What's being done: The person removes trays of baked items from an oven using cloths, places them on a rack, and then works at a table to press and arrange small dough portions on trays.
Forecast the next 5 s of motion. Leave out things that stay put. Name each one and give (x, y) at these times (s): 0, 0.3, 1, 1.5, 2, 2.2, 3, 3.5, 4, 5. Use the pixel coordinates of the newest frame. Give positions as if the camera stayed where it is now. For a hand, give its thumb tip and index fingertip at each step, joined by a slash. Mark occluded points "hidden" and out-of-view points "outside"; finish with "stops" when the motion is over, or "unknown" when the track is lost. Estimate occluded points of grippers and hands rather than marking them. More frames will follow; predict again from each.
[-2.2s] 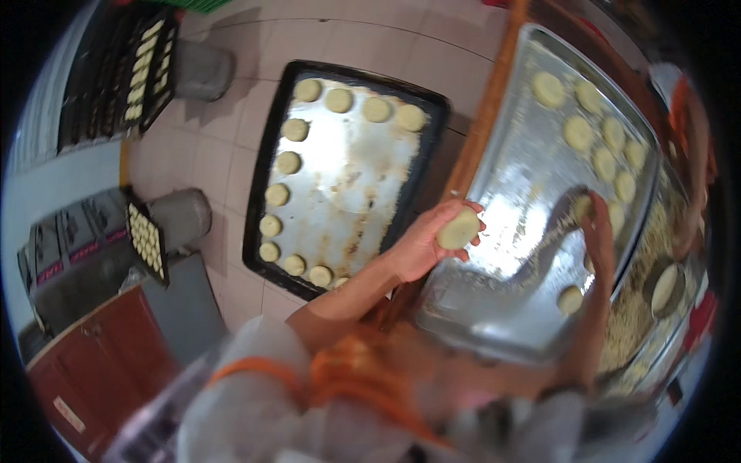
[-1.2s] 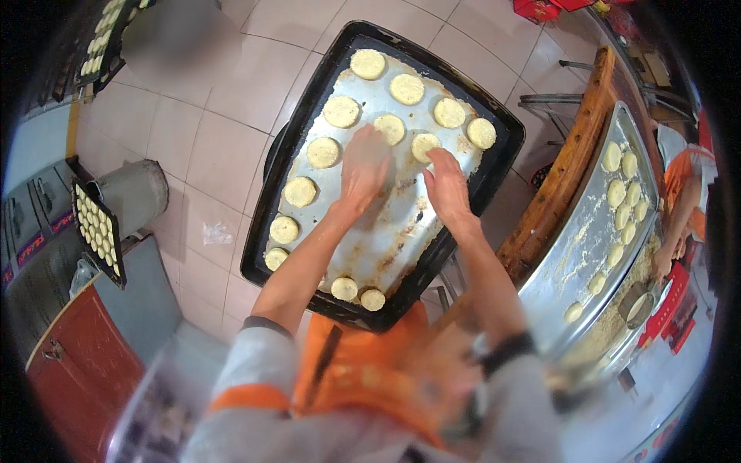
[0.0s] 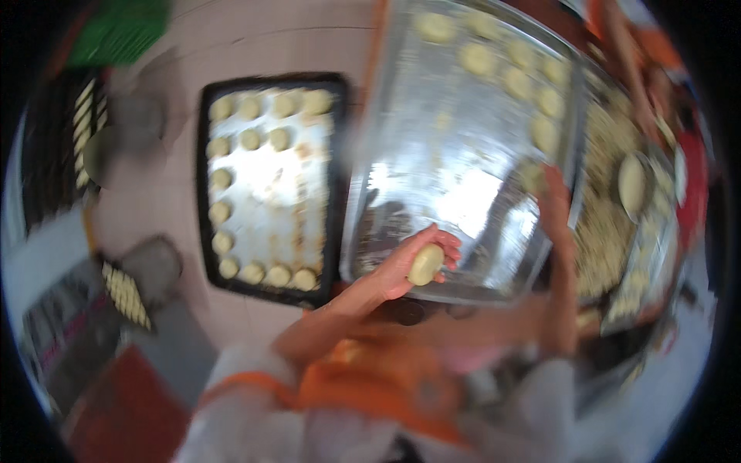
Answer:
round dough piece: (425, 264) (262, 199) (244, 179) stops
round dough piece: (533, 177) (544, 190) (303, 137) (309, 139) stops
round dough piece: (518, 83) (518, 83) (518, 83) (518, 83) (518, 97) (481, 129) (277, 175) stops
round dough piece: (478, 59) (478, 59) (478, 59) (478, 59) (478, 59) (478, 59) (460, 102) (315, 176) (303, 175) (303, 175)
round dough piece: (544, 133) (544, 133) (544, 133) (544, 133) (544, 133) (544, 133) (544, 133) (544, 133) (534, 136) (329, 211)
left hand: (435, 246)/(448, 247) (270, 188)/(268, 180) (264, 191)/(247, 171) (273, 221)/(261, 204) (321, 157)/(316, 134) (409, 130)/(416, 124) (291, 184)/(274, 164) (284, 203)/(271, 188) (283, 187)/(278, 171) (311, 185)/(336, 180)
right hand: (533, 195)/(539, 171) (552, 191)/(549, 173) (319, 146)/(315, 131) (393, 84)/(394, 68) (516, 102)/(524, 85) (490, 125)/(484, 107) (462, 109)/(459, 86) (322, 205)/(315, 191) (531, 136)/(549, 124) (559, 88)/(557, 68)

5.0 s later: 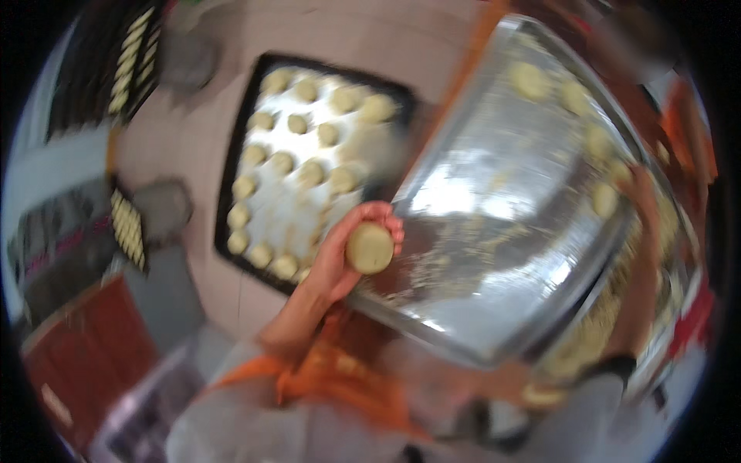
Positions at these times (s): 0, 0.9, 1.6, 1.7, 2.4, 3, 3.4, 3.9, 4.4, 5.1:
round dough piece: (369, 248) (283, 191) stops
round dough piece: (621, 174) (310, 205) stops
round dough piece: (604, 199) (604, 199) (605, 205) (604, 205) (480, 263) (315, 244) (354, 216) stops
round dough piece: (599, 141) (599, 141) (599, 141) (599, 141) (599, 141) (598, 189) (386, 275) (268, 245) (280, 220) (277, 221)
round dough piece: (575, 97) (575, 97) (575, 97) (575, 97) (575, 97) (575, 97) (575, 97) (575, 97) (575, 97) (577, 120)
left hand: (357, 209)/(384, 211) (295, 202)/(286, 181) (313, 217)/(308, 192) (311, 216)/(305, 191) (472, 231)/(487, 237) (325, 248)/(313, 227) (341, 238)/(335, 215) (279, 241)/(270, 224) (285, 230)/(278, 208) (351, 210)/(350, 188)
right hand: (621, 178)/(626, 157) (315, 223)/(317, 208) (576, 210)/(593, 194) (589, 209)/(606, 193) (578, 179)/(581, 159) (605, 187)/(607, 170) (399, 283)/(406, 259) (275, 249)/(273, 238) (478, 167)/(488, 147) (575, 127)/(577, 115)

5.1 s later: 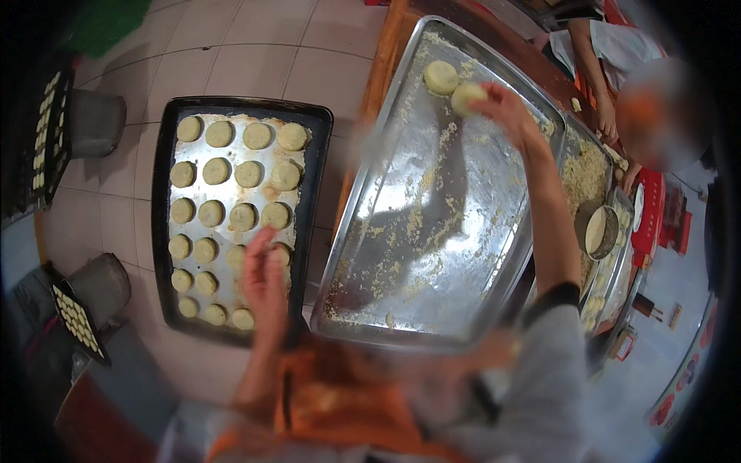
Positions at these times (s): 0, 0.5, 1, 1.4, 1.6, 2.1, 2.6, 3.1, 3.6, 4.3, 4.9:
black-rimmed baking tray: (235, 220) (235, 220) (235, 220) (235, 220) (235, 220) (245, 223) (238, 218) (243, 226) (195, 266) (123, 221) (68, 136)
round dough piece: (468, 98) (288, 313) (251, 290) (250, 283) (250, 283) hidden hidden hidden hidden hidden hidden
round dough piece: (440, 76) (441, 75) (455, 167) (278, 309) (273, 294) hidden hidden hidden hidden hidden hidden
left hand: (270, 256)/(262, 233) (277, 297)/(290, 289) (259, 293)/(242, 274) (245, 307)/(234, 286) (209, 326)/(196, 310) (178, 300)/(174, 293) (177, 298)/(178, 294) (179, 301)/(180, 301) (139, 320)/(141, 324) (82, 324)/(85, 331) (42, 227)/(46, 233)
right hand: (468, 106)/(467, 93) (447, 73)/(436, 53) (459, 179)/(462, 158) (283, 316)/(287, 303) (280, 310)/(281, 297) (330, 285)/(342, 277) (332, 287)/(340, 280) (351, 308)/(350, 296) (296, 335)/(301, 328) (201, 261)/(208, 264) (55, 106)/(58, 106)

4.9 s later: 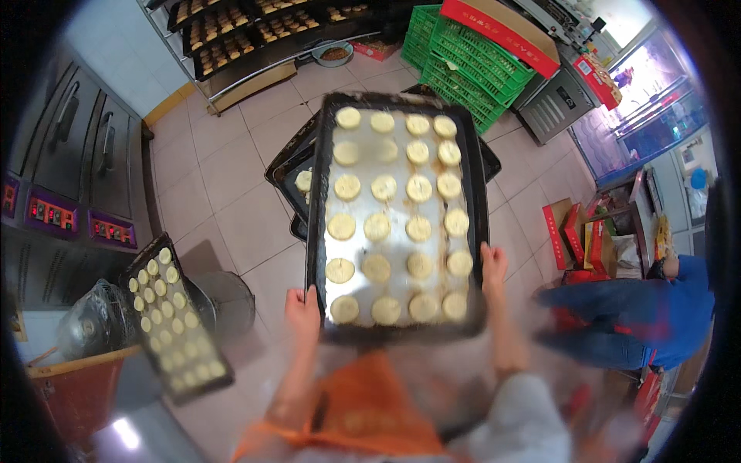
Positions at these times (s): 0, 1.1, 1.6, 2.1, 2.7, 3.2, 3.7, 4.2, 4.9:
black-rimmed baking tray: (397, 214) (394, 179) stops
left hand: (307, 290)/(303, 301) (308, 377)/(308, 377) (374, 450)/(369, 448) outside outside outside outside outside outside
right hand: (482, 247)/(484, 259) outside outside outside outside outside outside outside outside

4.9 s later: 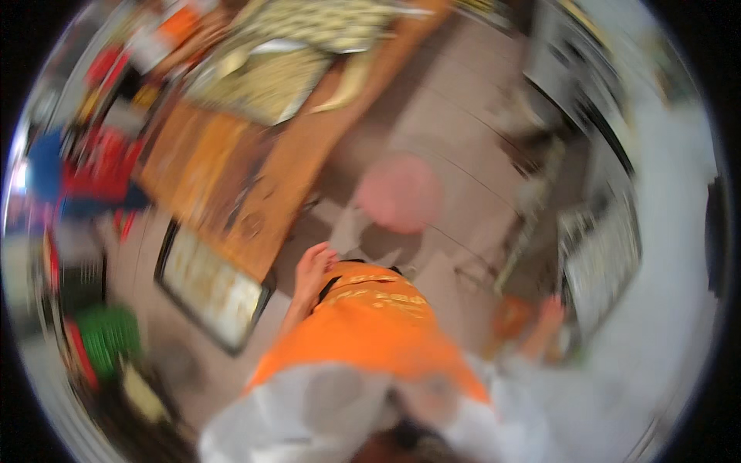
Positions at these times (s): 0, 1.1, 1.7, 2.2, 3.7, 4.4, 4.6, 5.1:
silver metal tray with dough balls: (324, 21) (342, 35) (335, 17) (280, 47) (241, 165) stops
metal ring mold: (267, 225) (267, 225) (267, 225) (267, 225) (267, 225) (272, 226) (226, 212) hidden
metal ring mold: (283, 189) (283, 189) (283, 189) (283, 189) (283, 189) (287, 193) (256, 162) hidden
left hand: (326, 256)/(326, 248) (334, 85)/(333, 87) (343, 39)/(340, 42) (282, 96)/(283, 92) (218, 184)/(214, 171) (281, 233)/(269, 216) (240, 214)/(223, 206) (234, 189)/(220, 184)
right hand: (558, 294)/(555, 291) (423, 51)/(423, 56) (442, 49)/(440, 54) (427, 85)/(426, 90) (242, 159)/(232, 154) (296, 198)/(277, 190) (262, 175)/(247, 163) (240, 167)/(230, 158)

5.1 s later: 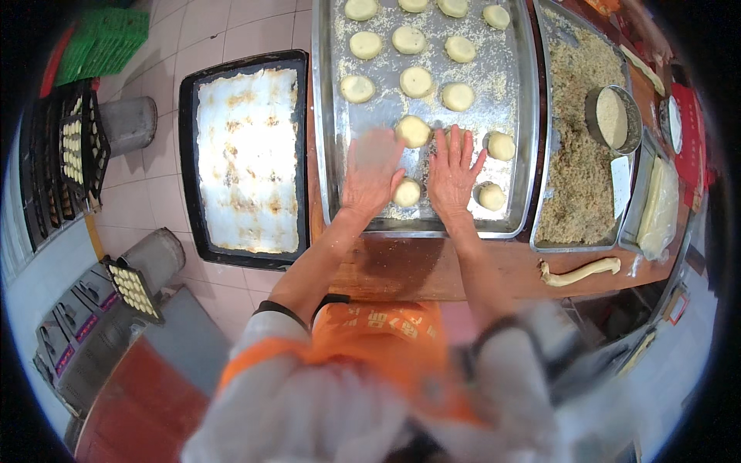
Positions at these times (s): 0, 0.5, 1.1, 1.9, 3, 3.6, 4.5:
metal ring mold: hidden hidden (452, 189) hidden (459, 139) hidden hidden
left hand: (401, 170)/(394, 138) (404, 179)/(399, 146) (378, 197)/(372, 164) (406, 120)/(397, 89) (382, 55)/(363, 36) (387, 59)/(371, 32) (391, 27)/(376, 12)
right hand: (437, 156)/(444, 129) (425, 159)/(445, 130) (447, 188)/(457, 157) (439, 113)/(449, 83) (453, 143)/(466, 109) (432, 63)/(438, 36) (434, 62)/(444, 40)

